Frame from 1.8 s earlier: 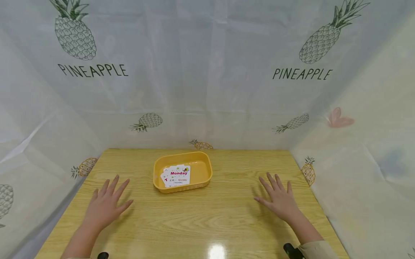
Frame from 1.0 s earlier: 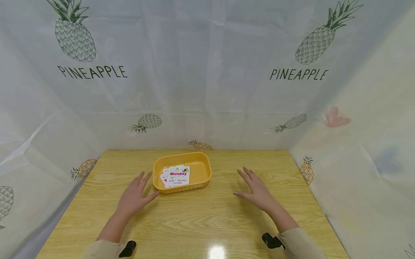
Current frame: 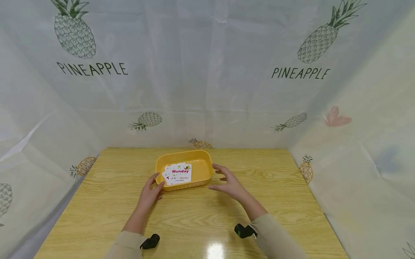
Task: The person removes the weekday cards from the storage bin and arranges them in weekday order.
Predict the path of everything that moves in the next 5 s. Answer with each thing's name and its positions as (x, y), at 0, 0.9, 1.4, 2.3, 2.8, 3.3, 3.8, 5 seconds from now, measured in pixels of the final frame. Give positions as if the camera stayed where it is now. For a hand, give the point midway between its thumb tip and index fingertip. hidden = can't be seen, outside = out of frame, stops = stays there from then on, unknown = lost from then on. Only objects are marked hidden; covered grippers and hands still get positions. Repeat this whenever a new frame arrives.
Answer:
yellow plastic storage bin: (184, 170) (199, 172) (209, 174) (209, 173) (210, 174) (210, 173) (210, 173) (206, 173)
white Monday card: (179, 174) (179, 174) (179, 174) (179, 174) (199, 177) (212, 172) stops
left hand: (160, 180) (175, 181) (185, 181) (185, 181) (185, 181) (185, 181) (185, 180) (181, 180)
right hand: (211, 177) (208, 175) (213, 176) (214, 174) (212, 176) (212, 175) (214, 175) (215, 167)

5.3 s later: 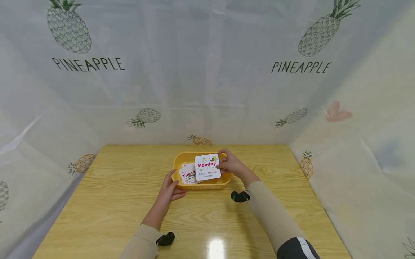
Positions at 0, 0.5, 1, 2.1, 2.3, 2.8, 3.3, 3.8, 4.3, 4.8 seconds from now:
yellow plastic storage bin: (202, 170) (197, 171) (191, 171) stops
white Monday card: (207, 167) (215, 165) (225, 164) (234, 169) (235, 170) (236, 170) (235, 169) stops
left hand: (175, 177) (169, 177) (163, 178) stops
right hand: (217, 161) (225, 160) (236, 159) (245, 164) (245, 167) (242, 170) stops

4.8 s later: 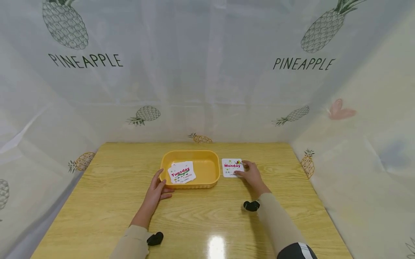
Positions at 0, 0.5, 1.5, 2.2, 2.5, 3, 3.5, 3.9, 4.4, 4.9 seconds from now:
right hand: (240, 168) (230, 160) (194, 170) (189, 173) (188, 175) (187, 176) (185, 176) (186, 173) (189, 173) (190, 173)

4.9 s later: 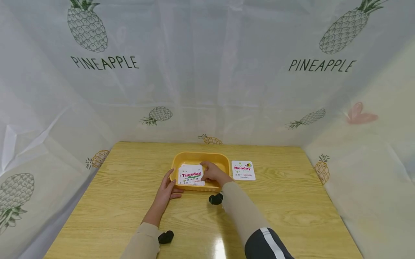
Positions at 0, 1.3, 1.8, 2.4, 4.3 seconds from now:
white Tuesday card: (192, 175) (202, 167) (222, 164) (247, 168) (271, 176)
right hand: (200, 173) (211, 163) (234, 162) (261, 167) (281, 178)

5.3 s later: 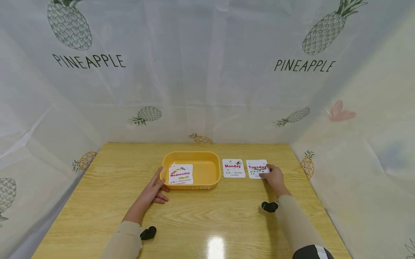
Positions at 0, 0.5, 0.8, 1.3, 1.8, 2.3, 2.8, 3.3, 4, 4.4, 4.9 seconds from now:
right hand: (267, 172) (266, 172) (265, 173) (266, 170) (252, 163) (226, 163) (206, 165) (195, 168) (189, 173) stops

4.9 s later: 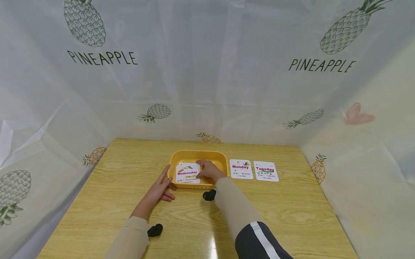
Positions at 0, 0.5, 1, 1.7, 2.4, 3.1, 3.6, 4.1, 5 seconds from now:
white Wednesday card: (188, 173) (188, 172) (190, 172) (192, 171) (200, 165) (215, 163) (228, 165) (240, 167) (264, 176)
right hand: (196, 171) (197, 172) (199, 171) (200, 166) (209, 158) (226, 156) (239, 159) (252, 163) (274, 176)

